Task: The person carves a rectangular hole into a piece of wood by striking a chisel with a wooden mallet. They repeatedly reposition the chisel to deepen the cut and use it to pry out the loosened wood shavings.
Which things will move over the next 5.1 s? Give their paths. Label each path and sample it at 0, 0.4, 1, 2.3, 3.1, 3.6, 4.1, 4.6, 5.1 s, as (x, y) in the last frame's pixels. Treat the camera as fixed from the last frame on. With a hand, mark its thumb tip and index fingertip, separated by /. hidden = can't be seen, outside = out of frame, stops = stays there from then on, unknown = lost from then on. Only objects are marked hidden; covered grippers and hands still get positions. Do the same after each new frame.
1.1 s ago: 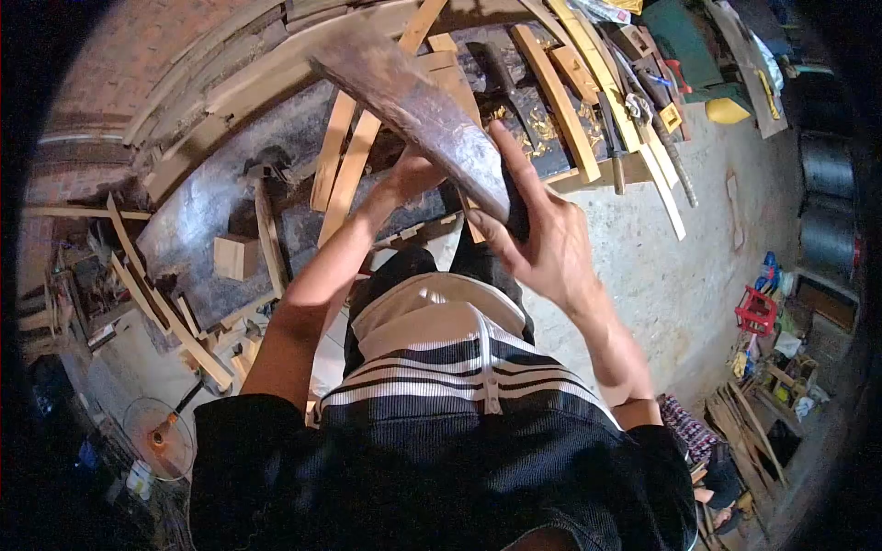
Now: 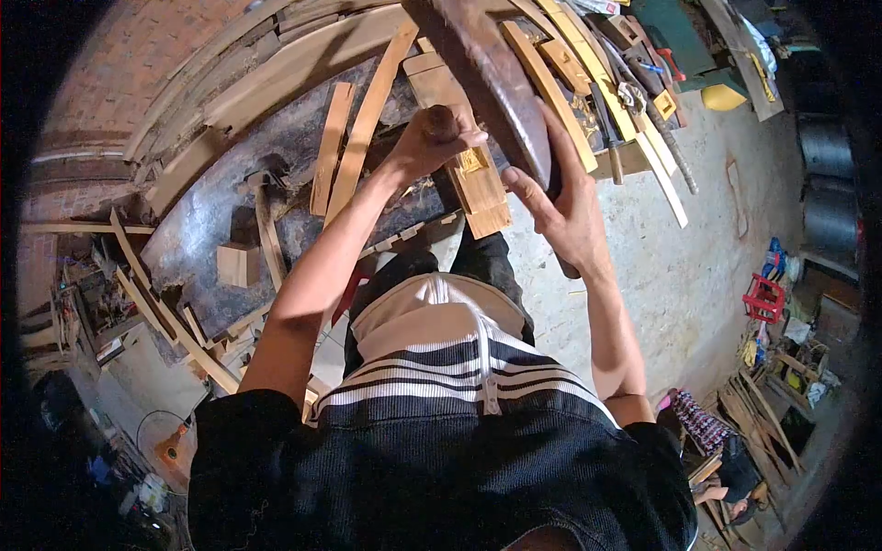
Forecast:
dark wooden mallet: (503, 103) (442, 104) (495, 110) (434, 103) (542, 137) (551, 138) (553, 142) (525, 113) (427, 94)
wooden-handled chisel: (441, 128) (440, 137) (440, 149) (425, 150) (453, 118) (448, 84) (447, 84) (443, 109) hidden
left hand: (482, 132)/(464, 141) (476, 138)/(475, 115) (476, 145)/(468, 144) (453, 144)/(447, 148) (489, 113)/(478, 123) (485, 85)/(475, 93) (483, 83)/(474, 95) (481, 110)/(474, 117) (484, 137)/(486, 109)
right hand: (506, 174)/(538, 111) (476, 169)/(494, 90) (492, 166)/(524, 113) (465, 190)/(498, 94) (535, 189)/(566, 154) (545, 187)/(570, 155) (551, 192)/(573, 163) (522, 171)/(550, 118) (471, 176)/(479, 83)

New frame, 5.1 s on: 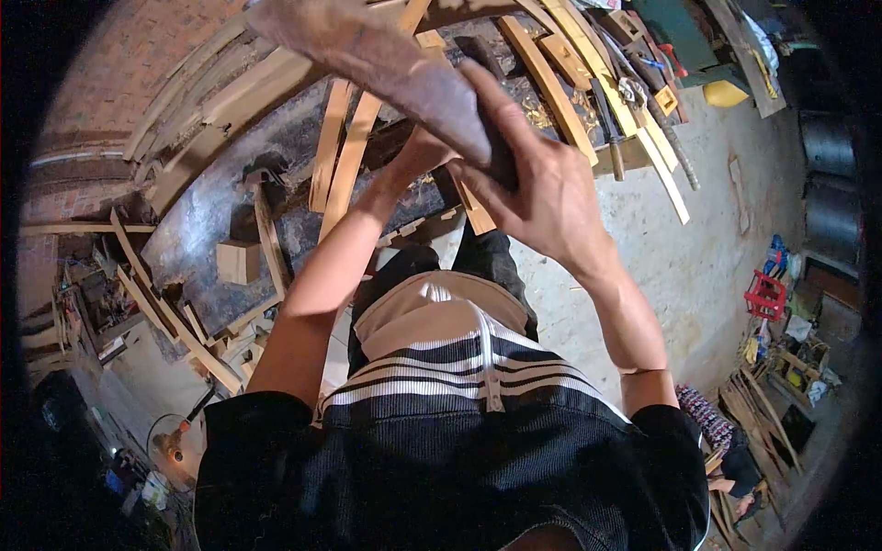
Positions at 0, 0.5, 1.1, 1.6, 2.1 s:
dark wooden mallet: (420, 90) (422, 113) (492, 114) (414, 73) (416, 109)
wooden-handled chisel: hidden hidden (403, 131) (423, 122) hidden
left hand: (482, 133)/(483, 105) (464, 134)/(462, 121) (438, 133)/(433, 133) (460, 121)/(451, 117) (426, 113)/(425, 112)
right hand: (466, 173)/(473, 78) (462, 177)/(467, 101) (493, 171)/(527, 117) (459, 152)/(484, 53) (452, 173)/(460, 101)

